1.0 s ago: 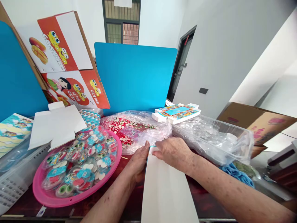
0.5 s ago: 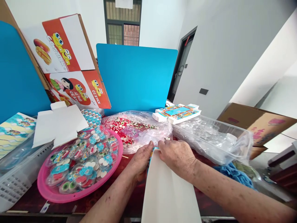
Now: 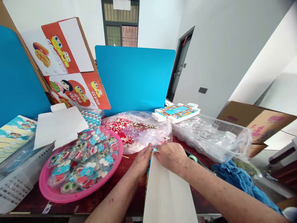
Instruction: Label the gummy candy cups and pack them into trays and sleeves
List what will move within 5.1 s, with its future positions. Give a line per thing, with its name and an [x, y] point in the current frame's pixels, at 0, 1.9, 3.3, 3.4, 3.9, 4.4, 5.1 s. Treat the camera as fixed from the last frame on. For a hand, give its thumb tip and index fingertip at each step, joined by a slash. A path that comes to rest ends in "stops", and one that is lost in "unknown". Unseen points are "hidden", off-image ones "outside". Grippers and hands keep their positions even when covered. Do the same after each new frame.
white cardboard display tray with printed sides: [168, 189] [161, 176] [161, 176] [161, 176] [161, 176] [165, 175] [164, 175]
clear gummy candy cup with blue label: hidden hidden [139, 160] [148, 168] [137, 170] [129, 171] hidden
left hand: [153, 142]/[162, 148] [102, 171]/[97, 162] [137, 159]/[135, 147] [137, 167]/[138, 160] [134, 189]/[135, 182] [138, 192]/[134, 179] [145, 209]/[140, 196]

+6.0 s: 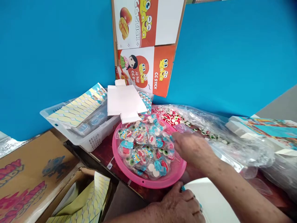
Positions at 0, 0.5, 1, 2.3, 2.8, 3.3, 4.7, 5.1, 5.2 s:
white cardboard display tray with printed sides: [216, 204] [225, 206] [223, 208] [225, 208] [224, 207] [217, 213] [233, 206] [230, 202] [228, 201]
clear gummy candy cup with blue label: hidden [164, 144] [180, 127] hidden hidden hidden hidden hidden hidden
clear gummy candy cup with blue label: hidden hidden hidden [164, 149] [163, 159] [148, 164] [204, 198] hidden hidden
clear gummy candy cup with blue label: hidden hidden hidden hidden hidden hidden hidden [153, 166] [160, 171]
left hand: outside/[195, 216] outside/[196, 217] outside/[198, 218] outside/[196, 218] outside/[197, 217] outside/[197, 219] outside/[211, 210] outside/[201, 213] outside/[202, 212]
right hand: [181, 140]/[179, 141] [165, 145]/[171, 144] [178, 137]/[174, 131] [164, 151]/[165, 145] [167, 152]/[158, 151] [150, 173]/[151, 170] [212, 197]/[202, 196] unknown

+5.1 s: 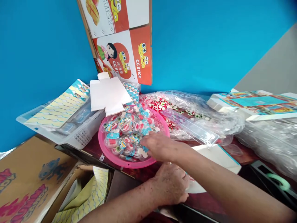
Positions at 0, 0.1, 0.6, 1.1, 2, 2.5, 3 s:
white cardboard display tray with printed sides: [207, 166] [205, 166] [203, 167] [209, 169] [201, 168] [198, 170] [197, 173]
clear gummy candy cup with blue label: [143, 151] [149, 154] [181, 165] [188, 169] [189, 172] stops
left hand: [190, 193]/[184, 179] [190, 194]/[185, 178] [192, 197]/[189, 176] [192, 199]/[189, 173] [188, 195]/[185, 174] stops

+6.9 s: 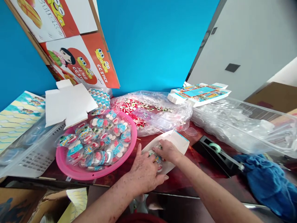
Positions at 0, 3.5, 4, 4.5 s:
white cardboard display tray with printed sides: [166, 152] hidden [162, 160] [166, 153]
clear gummy candy cup with blue label: hidden [112, 143] [119, 136] [117, 139]
right hand: [155, 147]/[160, 144] [120, 151]/[110, 146] [125, 141]/[118, 133] [123, 143]/[116, 131]

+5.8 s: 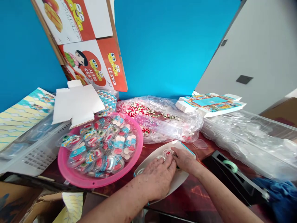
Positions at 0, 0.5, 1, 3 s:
white cardboard display tray with printed sides: [166, 170] [159, 173] hidden hidden
right hand: [174, 154]/[171, 154] [157, 140]/[154, 144] [123, 135]/[119, 137] [134, 147]/[127, 146]

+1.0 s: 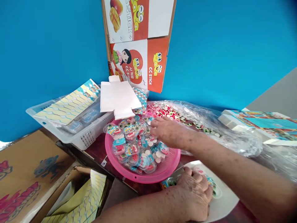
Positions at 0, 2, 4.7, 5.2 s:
right hand: [160, 136]/[154, 138] [171, 153]/[161, 149] [139, 126]/[141, 127] [141, 125]/[141, 124]

